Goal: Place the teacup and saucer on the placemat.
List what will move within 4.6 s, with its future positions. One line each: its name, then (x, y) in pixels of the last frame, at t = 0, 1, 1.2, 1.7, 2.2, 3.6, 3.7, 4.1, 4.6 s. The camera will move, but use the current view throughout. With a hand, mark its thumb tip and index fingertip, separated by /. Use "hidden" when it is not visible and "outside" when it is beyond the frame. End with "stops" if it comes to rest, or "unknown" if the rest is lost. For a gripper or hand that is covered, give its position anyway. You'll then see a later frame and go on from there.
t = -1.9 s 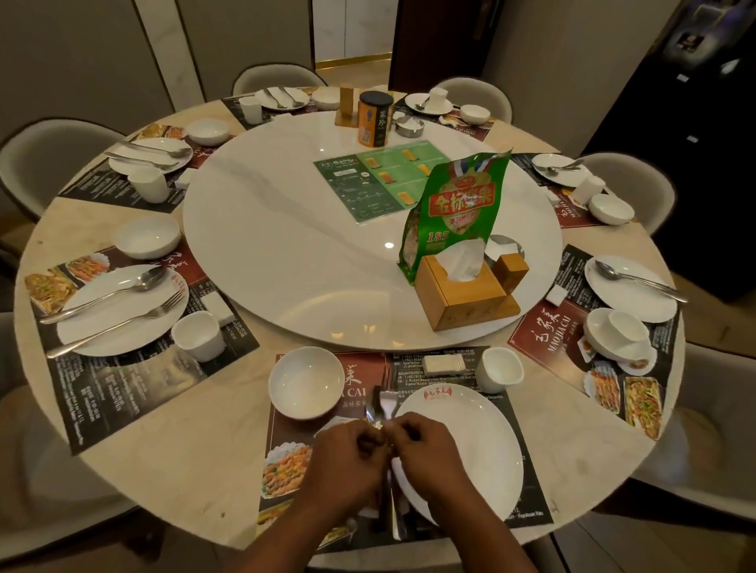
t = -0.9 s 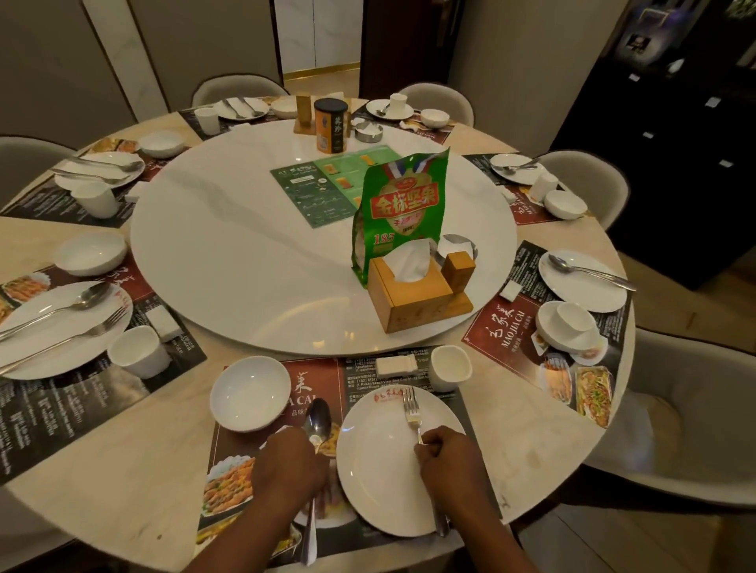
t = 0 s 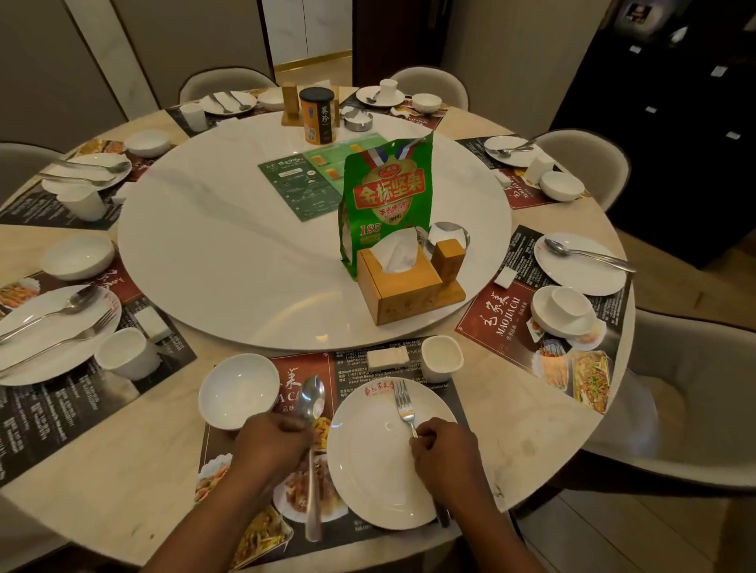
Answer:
metal fork: (419, 449) (422, 448) (423, 449) (421, 449) (422, 447) (377, 453) stops
metal spoon: (312, 451) (378, 461) (378, 462) (375, 460) (375, 461) (327, 463) stops
white plate with red lettering: (390, 452) (390, 452) (390, 452) (390, 452) (390, 452) (351, 455) stops
left hand: (314, 437)/(316, 434) (379, 447)/(380, 448) (380, 447)/(380, 447) (377, 448)/(375, 447) (377, 448)/(375, 449) (283, 455)/(284, 444) (283, 456)/(285, 445) (282, 456)/(284, 448) (278, 452)/(277, 441)

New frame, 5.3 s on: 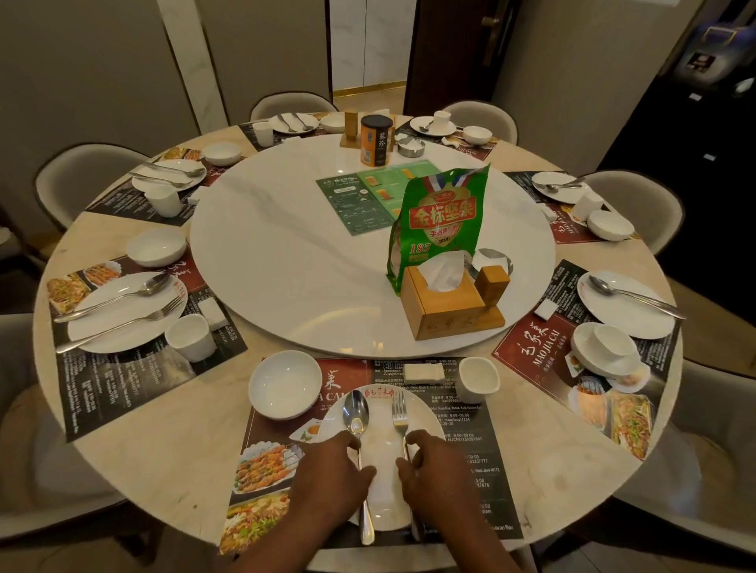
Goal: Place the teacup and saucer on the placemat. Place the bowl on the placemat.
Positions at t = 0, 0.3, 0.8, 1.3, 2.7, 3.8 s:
metal fork: (406, 458) (407, 461) (405, 456) (430, 439) stops
metal spoon: (360, 461) (357, 460) (356, 458) (362, 445) stops
left hand: (379, 464)/(366, 440) (368, 468)/(363, 437) (365, 466)/(361, 438) (346, 447)/(340, 427) (389, 446)/(392, 426) (435, 391)/(430, 378)
right hand: (395, 454)/(404, 430) (396, 455)/(401, 434) (395, 453)/(399, 436) (415, 443)/(422, 428) (516, 481)/(515, 462) (465, 407)/(467, 362)

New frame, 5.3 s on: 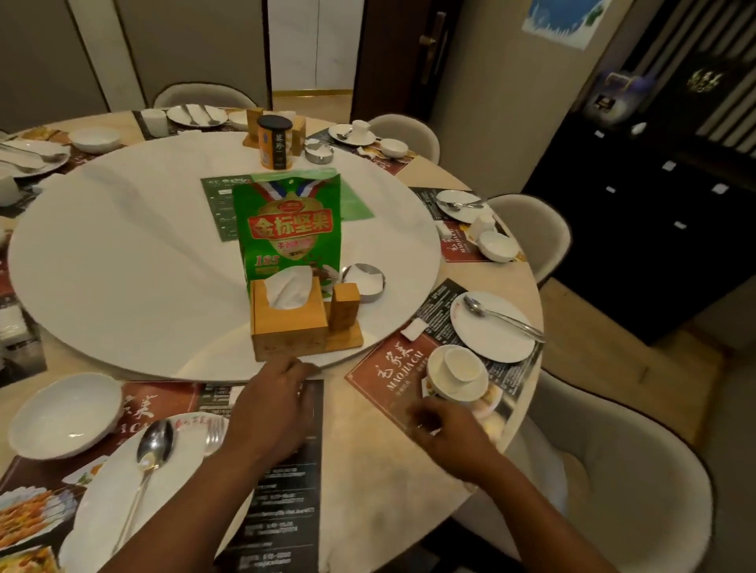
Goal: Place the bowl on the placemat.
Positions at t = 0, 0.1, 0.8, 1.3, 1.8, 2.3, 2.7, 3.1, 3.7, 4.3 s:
white teacup: (462, 367) (462, 367) (462, 367) (461, 366) (430, 367) (396, 365) stops
shallow white saucer bowl: (457, 376) (457, 376) (457, 376) (457, 376) (426, 378) (391, 376) (386, 379) (378, 383) stops
white plate with red lettering: (493, 326) (493, 326) (493, 326) (493, 326) (493, 326) (493, 326) (493, 326) (493, 326) (496, 332) (482, 365)
left hand: (311, 386)/(319, 369) (344, 383)/(348, 366) (467, 404)/(439, 381) (455, 372)/(448, 360) (433, 376)/(410, 365) (395, 374)/(376, 360) (391, 378)/(372, 363) (461, 348)/(458, 334) (490, 356)/(484, 343) (462, 388)/(444, 373)
right hand: (407, 429)/(405, 413) (451, 401)/(446, 388) (547, 394)/(545, 389) (482, 356)/(470, 343) (450, 354)/(437, 344) (416, 351)/(403, 348) (413, 352)/(401, 346) (485, 301)/(477, 298) (514, 308)/(502, 300) (504, 345)/(502, 337)

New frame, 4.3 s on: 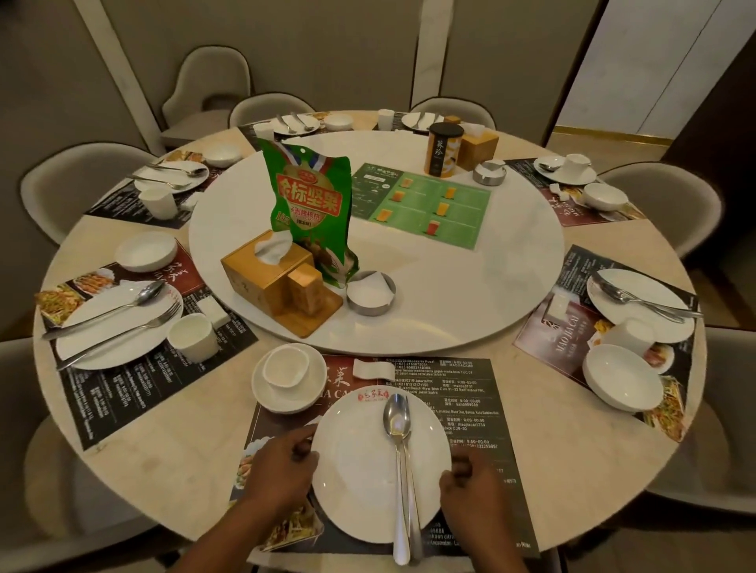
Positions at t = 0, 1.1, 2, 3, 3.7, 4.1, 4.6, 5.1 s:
white teacup: (286, 369) (286, 369) (286, 369) (286, 369) (285, 367) (419, 335) (484, 380) (482, 380)
white ceramic chopstick rest: (373, 370) (372, 369) (444, 371) (425, 368) (433, 370) stops
left hand: (317, 452)/(324, 421) (317, 446)/(318, 425) (321, 433)/(316, 404) (294, 427)/(291, 399) (267, 415)/(264, 386) (335, 390)/(324, 355) (395, 414)/(387, 375) (383, 424)/(374, 388)
right hand: (447, 480)/(442, 464) (380, 372)/(376, 353) (455, 381)/(454, 349) (419, 361)/(432, 333) (272, 388)/(292, 344) (407, 356)/(429, 307) (481, 402)/(488, 353) (483, 403)/(486, 353)

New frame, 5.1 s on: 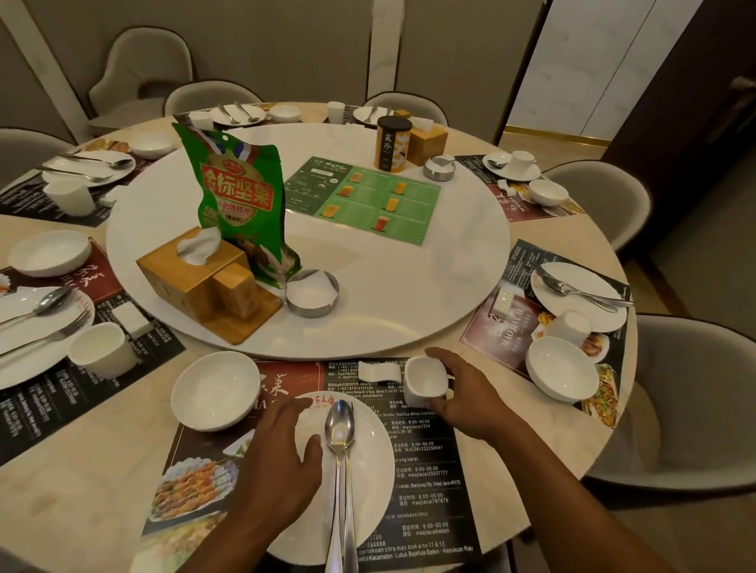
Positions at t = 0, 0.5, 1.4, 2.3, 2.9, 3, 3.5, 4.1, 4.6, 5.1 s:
metal spoon: (338, 479) (338, 479) (338, 479) (287, 484) (283, 489) (282, 488) (284, 486) (286, 468) stops
metal fork: (348, 486) (348, 486) (348, 486) (345, 477) (346, 480) (345, 479) (344, 479) (342, 467) stops
left hand: (318, 435)/(309, 397) (311, 448)/(301, 409) (318, 471)/(318, 458) (296, 480)/(300, 486) (287, 487)/(293, 498) (285, 484)/(293, 495) (282, 487)/(288, 494) (245, 481)/(246, 461) (250, 468)/(249, 438) (249, 468)/(248, 438)
right hand: (426, 404)/(430, 352) (408, 405)/(434, 376) (414, 448)/(414, 441) (352, 484)/(339, 478) (351, 484)/(340, 477) (351, 484)/(340, 477) (348, 485)/(339, 482) (387, 480)/(384, 461) stops

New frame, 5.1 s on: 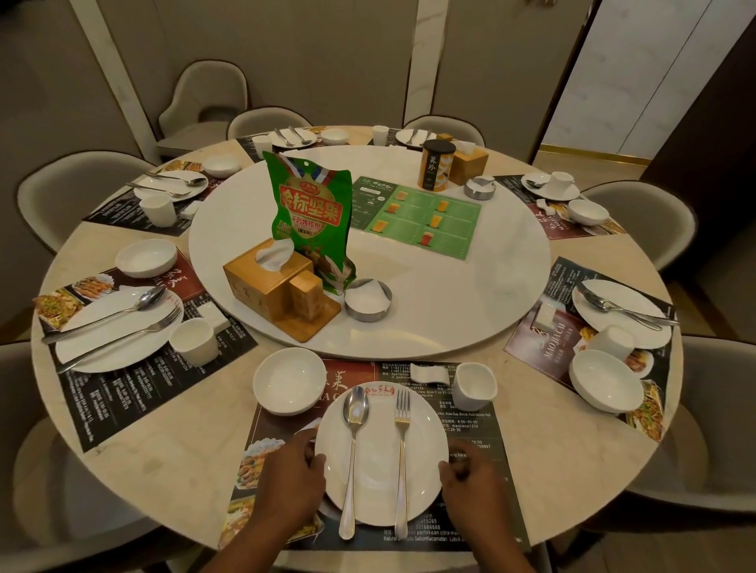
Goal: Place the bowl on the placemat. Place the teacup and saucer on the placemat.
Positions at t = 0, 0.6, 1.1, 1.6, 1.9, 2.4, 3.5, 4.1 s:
white ceramic chopstick rest: (546, 314) (546, 314) (546, 314) (546, 314) (546, 314) (546, 314) (540, 322) (568, 263)
left hand: (321, 449)/(319, 424) (330, 467)/(323, 444) (411, 521)/(415, 498) (577, 480)/(573, 456) (687, 437)/(666, 409) (652, 370)/(624, 348) (591, 328)/(574, 312) (601, 308)/(587, 289)
right hand: (441, 467)/(440, 450) (459, 499)/(457, 482) (520, 572)/(510, 548) (651, 477)/(634, 456) outside/(753, 410) (691, 358)/(661, 322) (561, 321)/(547, 309) (580, 262)/(565, 253)

